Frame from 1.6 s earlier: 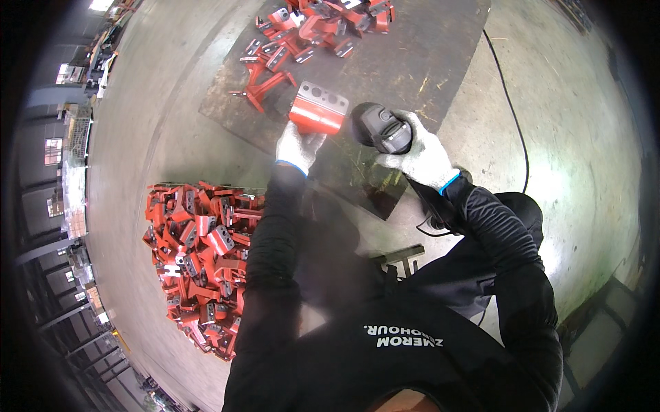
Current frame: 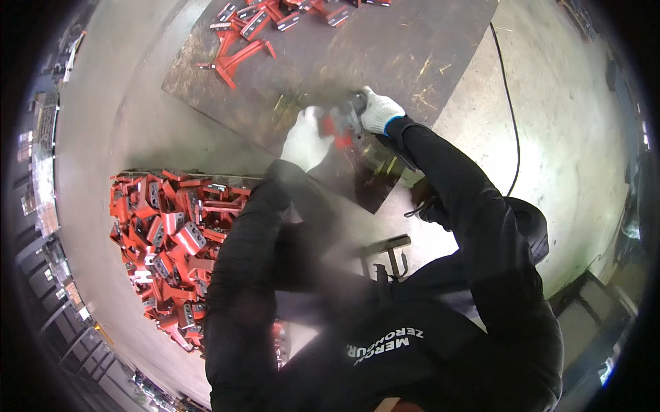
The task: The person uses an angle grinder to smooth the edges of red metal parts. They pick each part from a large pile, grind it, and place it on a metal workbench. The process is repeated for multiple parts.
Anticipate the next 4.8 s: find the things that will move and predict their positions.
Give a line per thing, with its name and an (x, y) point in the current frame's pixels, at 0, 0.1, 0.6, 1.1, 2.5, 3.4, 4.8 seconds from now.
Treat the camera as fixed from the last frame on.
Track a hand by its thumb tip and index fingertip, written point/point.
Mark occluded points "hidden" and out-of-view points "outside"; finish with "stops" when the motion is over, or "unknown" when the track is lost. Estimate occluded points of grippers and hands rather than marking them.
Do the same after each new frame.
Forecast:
black angle grinder: (379, 132) (381, 130) (391, 171) (387, 165) (392, 154) (384, 133) (503, 123)
red metal bracket: (336, 128) (339, 128) (343, 123) (346, 118) (354, 116) (351, 121) outside
left hand: (329, 138)/(317, 114) (329, 136)/(321, 115) (330, 132)/(323, 113) (337, 128)/(330, 113) (344, 124)/(337, 109) (341, 130)/(334, 111) (317, 18)/(308, 18)
right hand: (356, 116)/(362, 90) (357, 109)/(362, 87) (366, 150)/(379, 128) (375, 169)/(384, 136) (377, 157)/(387, 123) (366, 124)/(370, 94) (490, 84)/(482, 77)

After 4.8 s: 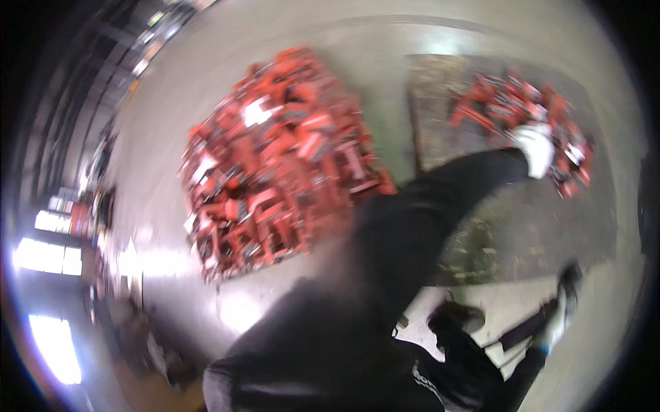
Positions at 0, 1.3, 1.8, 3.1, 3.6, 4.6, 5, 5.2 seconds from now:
black angle grinder: (544, 314) (525, 294) (493, 285) (488, 287) (491, 286) stops
red metal bracket: hidden hidden (449, 173) (471, 193) (475, 194) (475, 197) (473, 199) (472, 204)
left hand: (531, 155)/(527, 148) (271, 159)/(278, 153) (429, 177)/(440, 155) (463, 201)/(471, 175) (467, 203)/(476, 178) (466, 206)/(475, 182) (462, 205)/(473, 185) (461, 207)/(472, 189)
right hand: (561, 286)/(561, 279) (542, 271)/(544, 269) (508, 260)/(521, 253) (492, 263)/(514, 250) (495, 264)/(514, 249) stops

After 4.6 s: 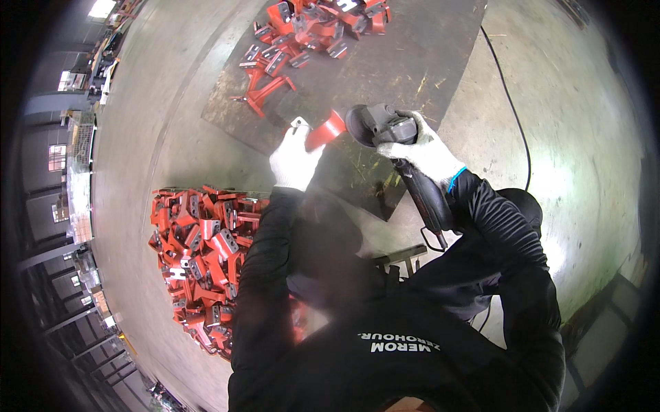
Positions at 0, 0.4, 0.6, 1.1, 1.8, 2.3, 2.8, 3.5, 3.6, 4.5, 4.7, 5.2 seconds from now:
black angle grinder: (409, 165) (410, 165) (407, 163) (410, 163) (414, 157) (413, 154) (414, 144) (400, 133) (396, 127) (399, 129) (399, 130) (407, 127)
red metal bracket: (320, 133) (321, 134) (325, 138) (324, 132) (321, 147) (356, 157) (346, 135) (367, 138) (371, 142) (361, 134) (359, 133) (352, 136)
left hand: (323, 145)/(305, 126) (320, 148)/(308, 129) (322, 150)/(311, 131) (318, 145)/(307, 126) (316, 145)/(301, 137) (341, 147)/(344, 147) (324, 137)/(339, 132) (340, 135)/(359, 132) (342, 136)/(361, 134) (335, 135)/(354, 129) (334, 135)/(352, 129) (328, 140)/(341, 134)
right hand: (381, 149)/(392, 114) (382, 149)/(390, 114) (379, 147)/(390, 113) (389, 138)/(395, 118) (391, 130)/(403, 105) (388, 129)/(402, 99) (390, 142)/(404, 98) (386, 138)/(387, 100) (383, 138)/(383, 99) (390, 139)/(389, 99) (387, 141)/(388, 99) (386, 135)/(403, 90)

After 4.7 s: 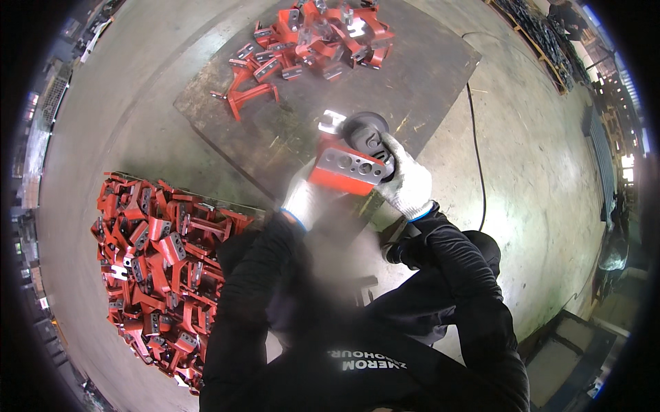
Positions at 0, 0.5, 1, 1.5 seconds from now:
black angle grinder: (386, 165) (394, 164) (396, 174) (379, 184)
red metal bracket: (343, 160) (334, 161) (331, 168) (292, 150)
left hand: (319, 156)/(337, 155) (310, 160)/(322, 157) (315, 177)/(318, 158) (282, 144)/(284, 147)
right hand: (372, 173)/(384, 133) (373, 167)/(398, 128) (374, 165)/(399, 132) (358, 191)/(378, 144)

